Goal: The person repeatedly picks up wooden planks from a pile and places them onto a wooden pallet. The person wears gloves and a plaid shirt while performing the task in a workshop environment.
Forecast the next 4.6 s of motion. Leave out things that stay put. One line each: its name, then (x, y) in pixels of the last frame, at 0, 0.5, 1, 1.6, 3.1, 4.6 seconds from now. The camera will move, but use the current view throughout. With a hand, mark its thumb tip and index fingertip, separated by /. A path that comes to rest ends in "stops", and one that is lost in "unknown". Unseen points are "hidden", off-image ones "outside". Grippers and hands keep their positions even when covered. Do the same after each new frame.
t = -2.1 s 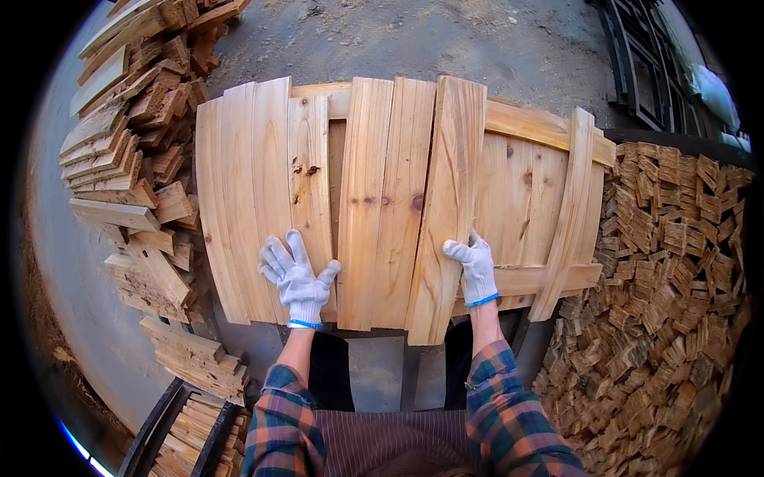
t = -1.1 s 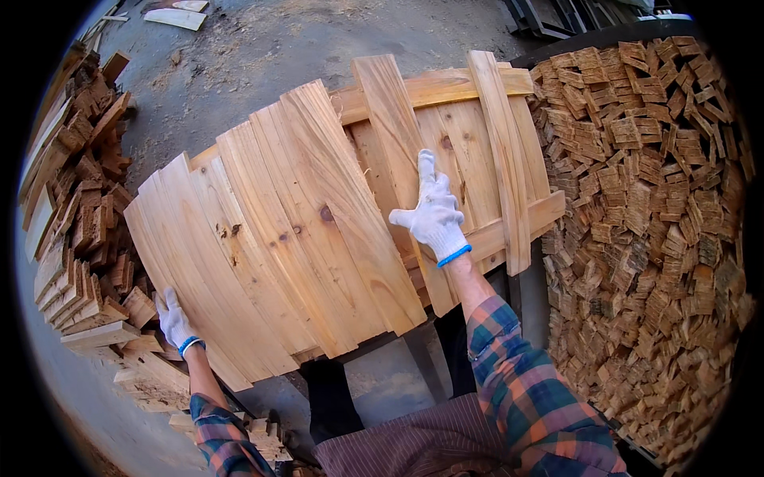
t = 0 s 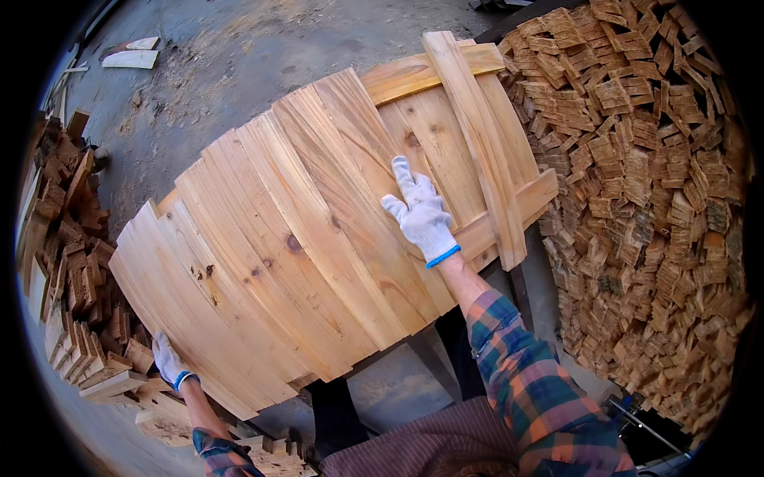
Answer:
narrow wooden plank: (483, 143) (483, 143) (308, 144) (168, 216) hidden (191, 194)
wide plank with reddish grain: (364, 191) (380, 199) stops
orange-yellow plank: hidden hidden hidden hidden (238, 462) (204, 369)
plank with wavy grain: hidden hidden hidden hidden (250, 466) (192, 317)
pale wooden plank: hidden hidden hidden hidden (258, 467) (165, 302)
left hand: (157, 332)/(158, 330) (160, 340)/(157, 341) (182, 339)/(177, 351) (191, 322)/(184, 342) (283, 453)/(294, 469) (354, 401)/(265, 367)
right hand: (387, 202)/(400, 161) (420, 186)/(423, 143) (407, 210)/(378, 150) (231, 197)/(187, 181) (288, 453)/(293, 447) (327, 389)/(268, 325)

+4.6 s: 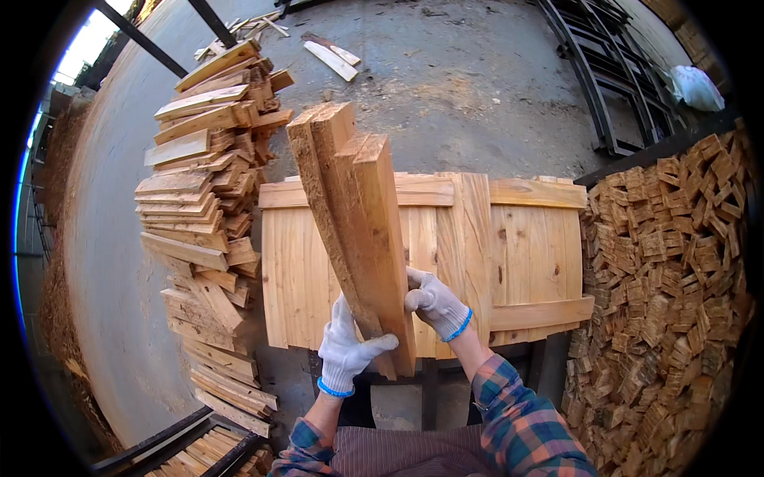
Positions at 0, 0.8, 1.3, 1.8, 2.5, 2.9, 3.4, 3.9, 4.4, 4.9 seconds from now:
orange-yellow plank: (382, 244) (517, 256) (507, 256) (529, 256) stops
plank with wavy grain: (356, 238) (419, 274) (378, 315) (359, 310) (333, 291) (394, 224) stops
pale wooden plank: (328, 227) (397, 285) (363, 330) (347, 320) (316, 318) stops
plank with a round knot: hidden hidden hidden hidden (219, 359) (219, 359) (219, 359) (223, 359) (221, 369) (251, 395)
smooth pinkish plank: hidden hidden hidden hidden hidden hidden (211, 374) (211, 374) (208, 365) (239, 385)
yellowish wooden plank: hidden hidden hidden hidden (235, 391) (235, 391) (235, 391) (236, 390) (241, 389) (245, 409)
rough greyish plank: hidden hidden hidden hidden (231, 414) (231, 414) (231, 414) (223, 402) (221, 397) (198, 378)
left hand: (396, 336)/(362, 291) (437, 348)/(428, 333) (397, 344)/(393, 336) (405, 337)/(404, 325) (343, 387)/(344, 381) (307, 416)/(300, 423) (274, 438)/(279, 452) (265, 410)/(269, 421) (254, 401)/(253, 409) (271, 423)/(280, 422)
right hand: (404, 301)/(379, 273) (521, 254)/(520, 250) (495, 272)/(525, 236) (427, 364)/(421, 308) (410, 337)/(388, 292) (402, 265)/(389, 234) (255, 381)/(241, 359) (241, 370)/(242, 348) (237, 378)/(232, 355) (272, 411)/(270, 382)

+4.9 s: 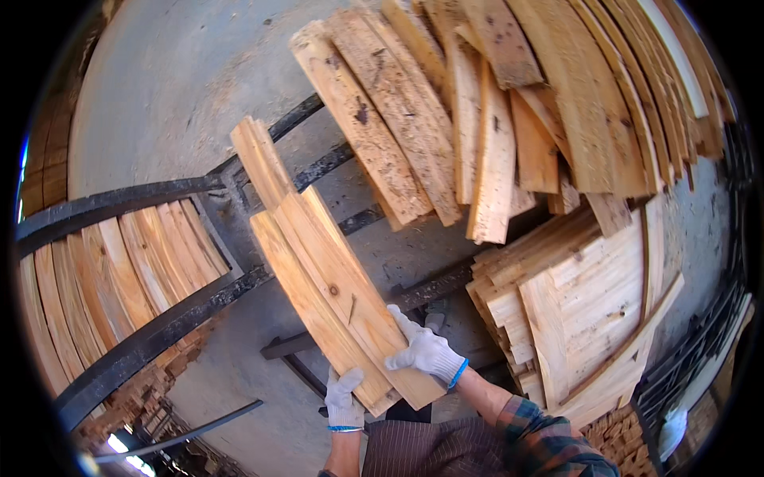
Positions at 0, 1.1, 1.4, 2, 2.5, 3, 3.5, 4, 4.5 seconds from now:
plank with a round knot: (346, 298) (664, 327) (689, 386) (605, 430) (599, 427) (602, 416) stops
smooth pinkish plank: (364, 292) (649, 371) (684, 411) hidden hidden (608, 412) (603, 414) (600, 413) (633, 382)
yellowish wooden plank: (316, 310) (599, 349) (671, 388) (605, 419) stops
rough greyish plank: (272, 197) (671, 310) hidden (607, 397) (596, 394) (580, 361) (583, 362) (598, 392) (563, 303)
left hand: (358, 371)/(343, 349) (607, 331)/(613, 319) (621, 416)/(629, 402) (589, 413)/(583, 408) (590, 417)/(588, 414) (577, 387)/(575, 382) (575, 388)/(574, 385) (586, 411)/(583, 401) (566, 338)/(564, 325)
right hand: (383, 365)/(392, 305) (631, 367)/(670, 352) (632, 425)/(655, 401) (599, 428)/(597, 419) (593, 425)/(590, 418) (592, 411)/(602, 413) (589, 412)/(604, 413) (583, 417)/(599, 408) (629, 385)/(640, 368)

